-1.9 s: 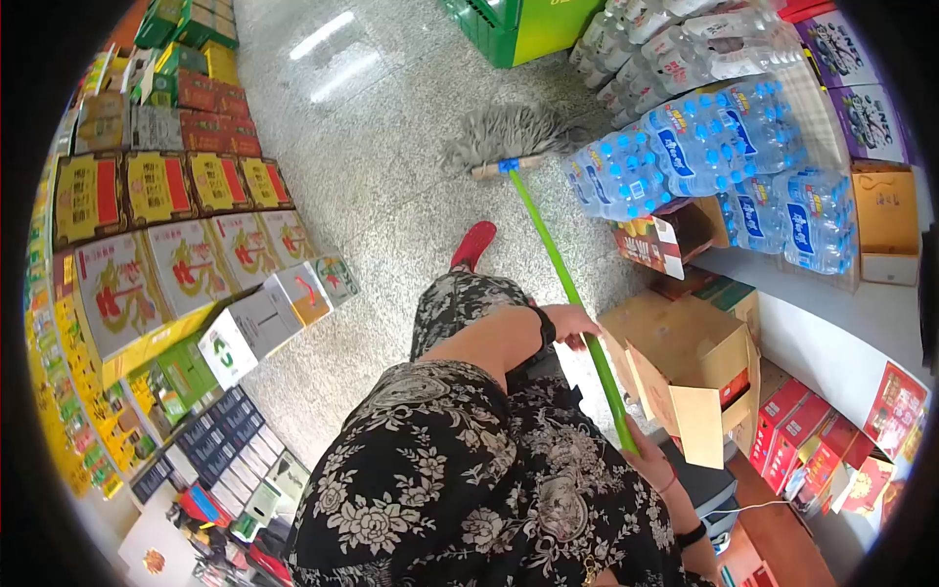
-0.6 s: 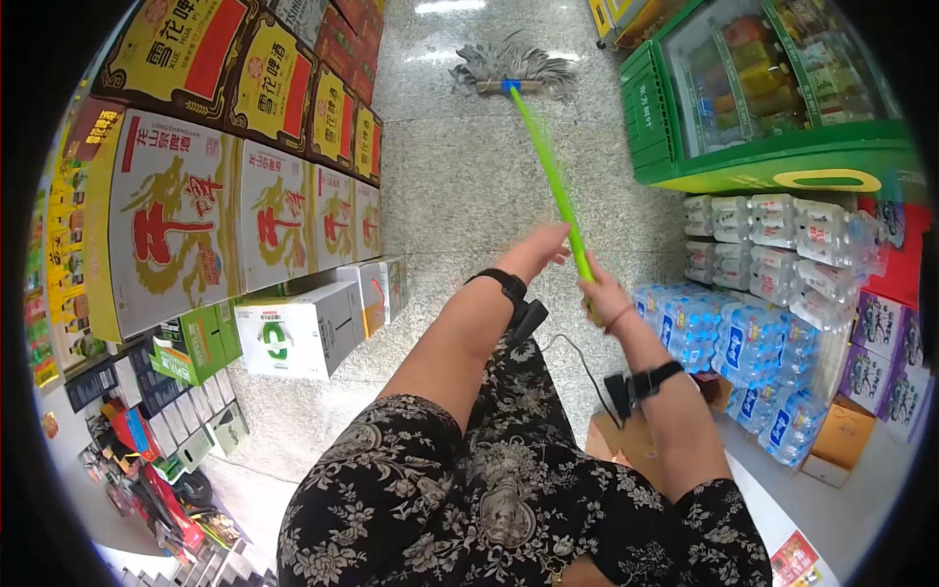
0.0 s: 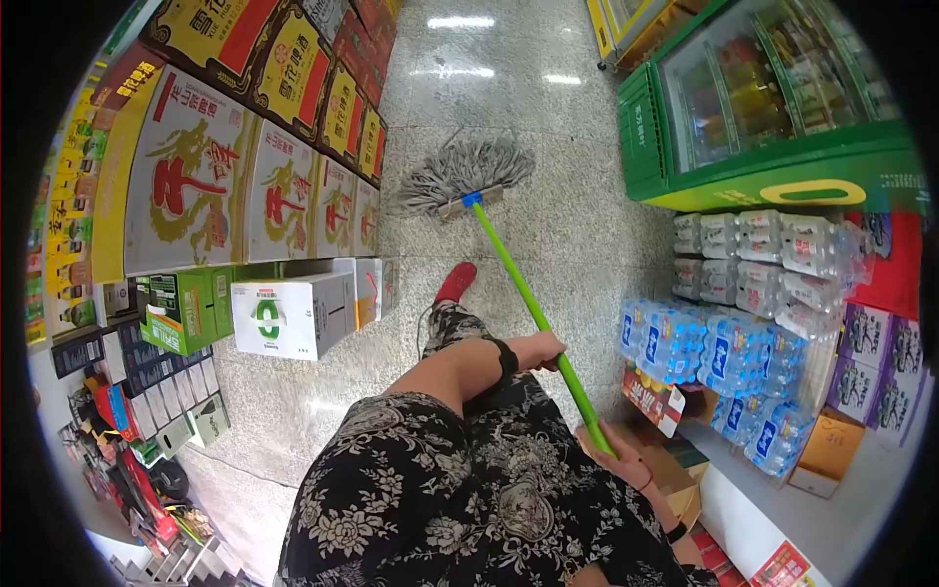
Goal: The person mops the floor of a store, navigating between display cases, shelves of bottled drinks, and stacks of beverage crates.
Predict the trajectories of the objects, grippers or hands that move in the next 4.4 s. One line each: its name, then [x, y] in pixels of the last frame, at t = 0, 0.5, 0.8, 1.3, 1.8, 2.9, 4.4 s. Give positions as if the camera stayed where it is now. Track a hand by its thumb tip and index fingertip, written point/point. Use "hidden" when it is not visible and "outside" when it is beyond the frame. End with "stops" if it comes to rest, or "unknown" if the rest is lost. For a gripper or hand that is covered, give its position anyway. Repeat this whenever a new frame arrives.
green-handled string mop: [511, 264] [451, 45] [434, 23] [437, 154] [444, 144] [486, 190] [439, 241]
left hand: [562, 345]/[559, 355] [474, 98]/[481, 112] [440, 107]/[448, 123] [493, 211]/[495, 233] [510, 220]/[504, 241] [543, 293]/[539, 305] [483, 319]/[482, 330]
right hand: [595, 452]/[600, 416] [489, 113]/[494, 103] [459, 80]/[466, 71] [532, 313]/[531, 278] [537, 312]/[538, 279] [557, 380]/[563, 351] [488, 438]/[499, 407]

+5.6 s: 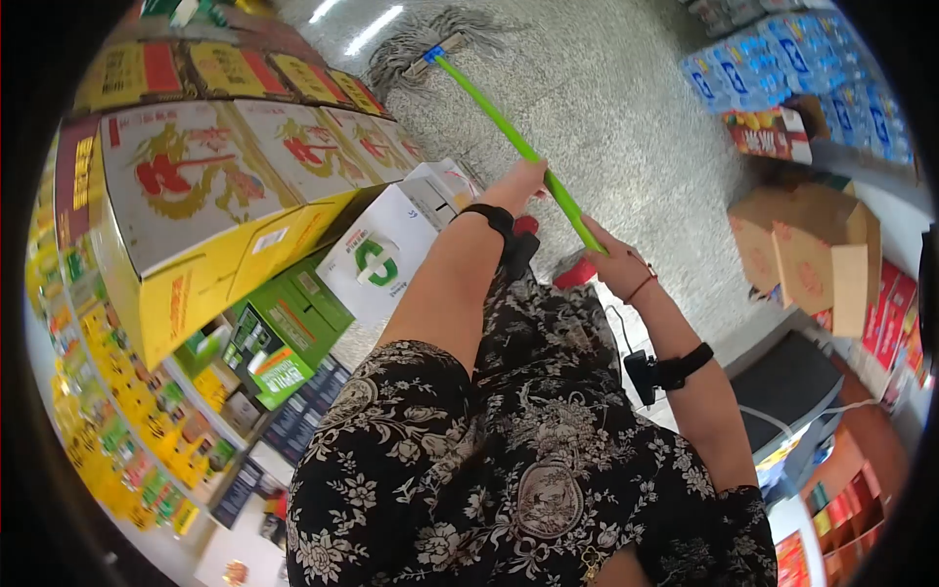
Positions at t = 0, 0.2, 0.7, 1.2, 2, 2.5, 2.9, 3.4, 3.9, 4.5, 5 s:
green-handled string mop: [484, 103] [496, 124] [571, 277] [599, 336] [511, 373] [553, 422] [496, 422] [412, 427] [388, 473] [319, 483] [277, 468]
left hand: [550, 165]/[549, 182] [563, 209]/[554, 218] [606, 369]/[592, 378] [608, 411]/[592, 410] [523, 469]/[511, 459] [563, 466]/[553, 466] [519, 498]/[512, 501] [461, 502]/[453, 503] [438, 489]/[441, 494] [335, 446]/[342, 448] [296, 436]/[300, 439]
right hand: [592, 258]/[588, 222] [603, 301]/[603, 266] [596, 468]/[606, 443] [568, 495]/[589, 471] [497, 527]/[518, 510] [513, 536]/[533, 520] [508, 551]/[522, 537] [499, 558]/[493, 545] [459, 575]/[451, 557] [306, 521]/[305, 510] [240, 489]/[246, 485]

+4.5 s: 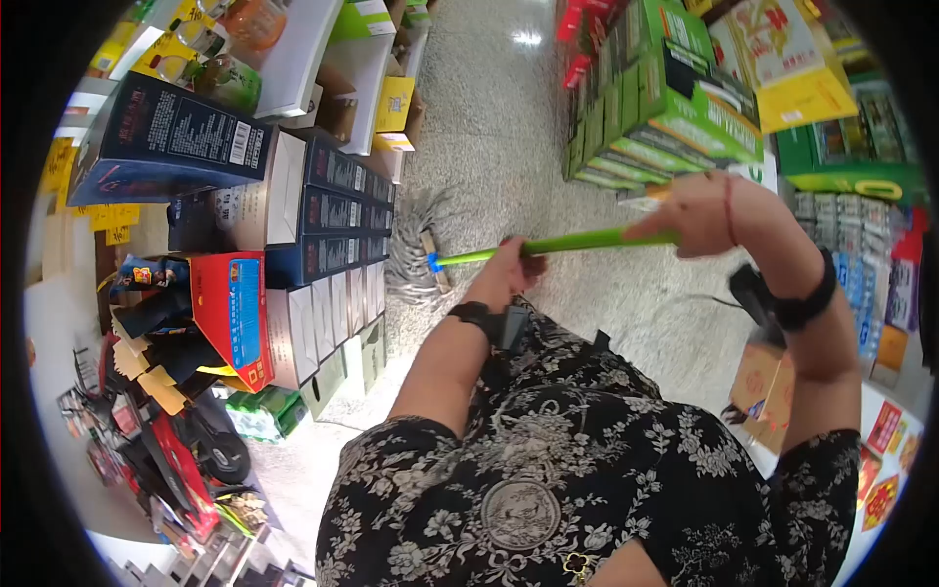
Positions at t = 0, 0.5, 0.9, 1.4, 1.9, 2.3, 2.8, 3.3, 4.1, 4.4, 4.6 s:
green-handled string mop: [484, 255] [486, 148] [427, 100] [397, 64] [407, 91] [418, 124] [440, 5] [450, 7] outside outside outside
left hand: [524, 238]/[537, 249] [481, 169]/[494, 178] [427, 138]/[441, 145] [405, 95]/[417, 96] [417, 77]/[427, 77] [422, 98]/[438, 98] outside [450, 6]/[459, 5] outside outside outside
right hand: [686, 246]/[635, 236] [583, 44]/[565, 62] outside outside outside [440, 0]/[426, 19] outside outside outside outside outside

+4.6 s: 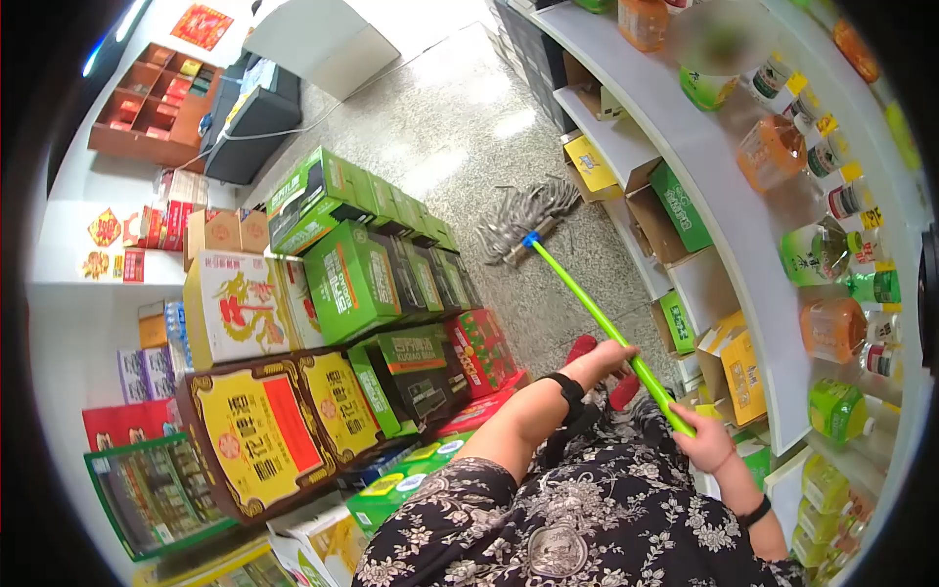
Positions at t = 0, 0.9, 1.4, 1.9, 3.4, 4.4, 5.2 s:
green-handled string mop: [577, 289] [622, 358] [650, 452] [588, 382] [662, 460] [668, 575] [660, 580]
left hand: [636, 350]/[629, 363] [668, 406]/[655, 413] [692, 494]/[679, 499] [632, 412]/[623, 421] [688, 483]/[672, 481] outside [683, 579]/[678, 580]
right hand: [676, 434]/[674, 404] [691, 479]/[688, 453] [715, 580]/[717, 561] [641, 474]/[641, 449] [687, 532]/[692, 510] outside outside

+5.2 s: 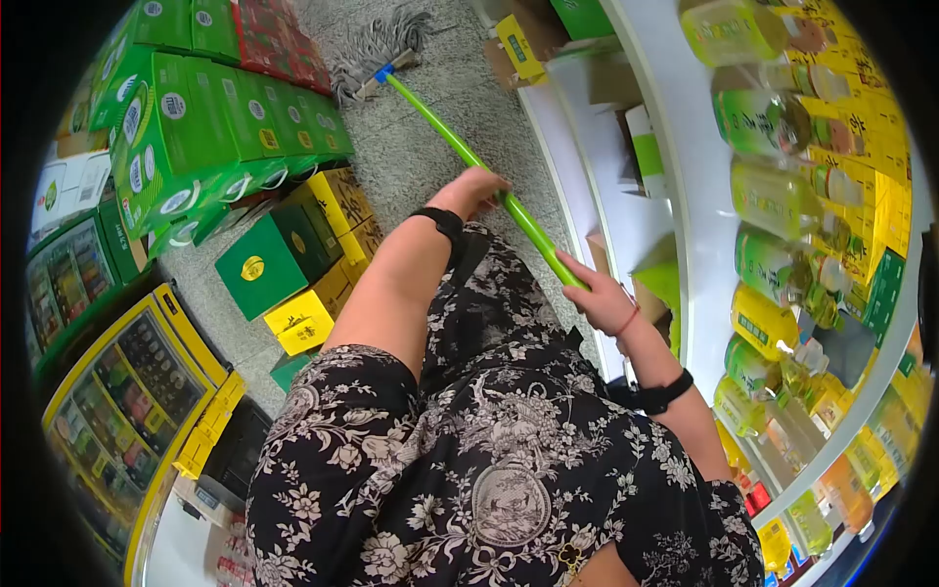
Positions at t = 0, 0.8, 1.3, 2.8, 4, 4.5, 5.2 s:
green-handled string mop: [431, 117] [512, 281] [486, 250] [595, 331] [586, 415] [585, 456] [562, 473]
left hand: [509, 184]/[501, 194] [581, 326]/[564, 337] [531, 274]/[520, 287] [607, 351]/[598, 350] [607, 423]/[597, 422] [607, 477]/[594, 471] [588, 476]/[580, 474]
right hand: [566, 294]/[561, 255] [636, 438]/[634, 409] [589, 391]/[586, 363] [626, 423]/[629, 404] [611, 474]/[614, 458] [612, 513]/[614, 501] [608, 524]/[609, 514]

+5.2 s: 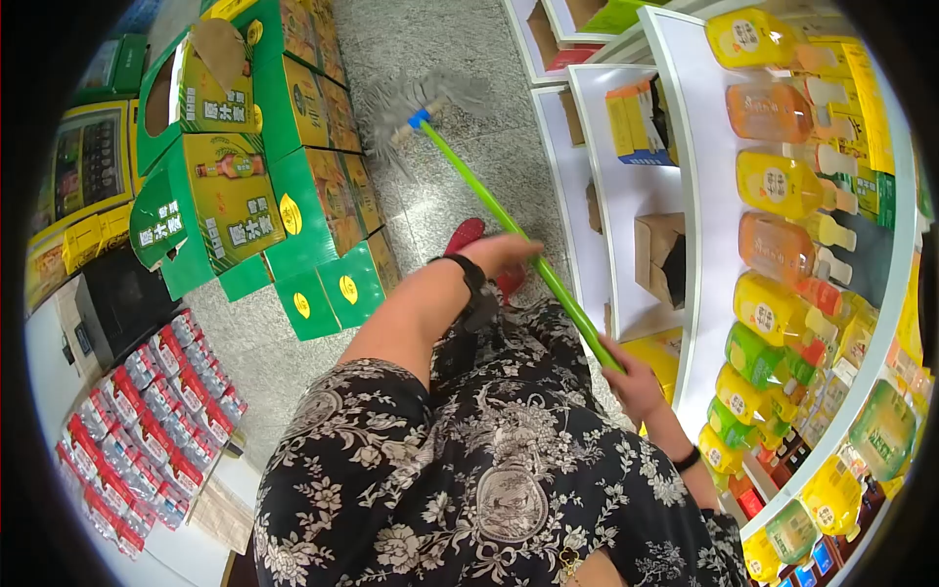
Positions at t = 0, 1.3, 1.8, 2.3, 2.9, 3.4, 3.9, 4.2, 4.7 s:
green-handled string mop: [465, 172] [571, 336] [548, 263] [583, 357] [592, 423] [581, 385] [571, 447] [563, 471] [528, 444]
left hand: [540, 249]/[525, 262] [599, 395]/[583, 397] [561, 295]/[550, 303] [596, 408]/[578, 404] [600, 464]/[587, 461] [583, 402]/[571, 401] [568, 476]/[560, 479] [561, 512]/[553, 512] [535, 453]/[530, 454]
right hand: [604, 373]/[602, 340] [619, 483]/[623, 461] [580, 385]/[584, 359] [597, 478]/[601, 461] [598, 527]/[605, 515] [578, 465]/[585, 450] [559, 528]/[565, 516] [551, 558]/[560, 547] [537, 521]/[543, 507]

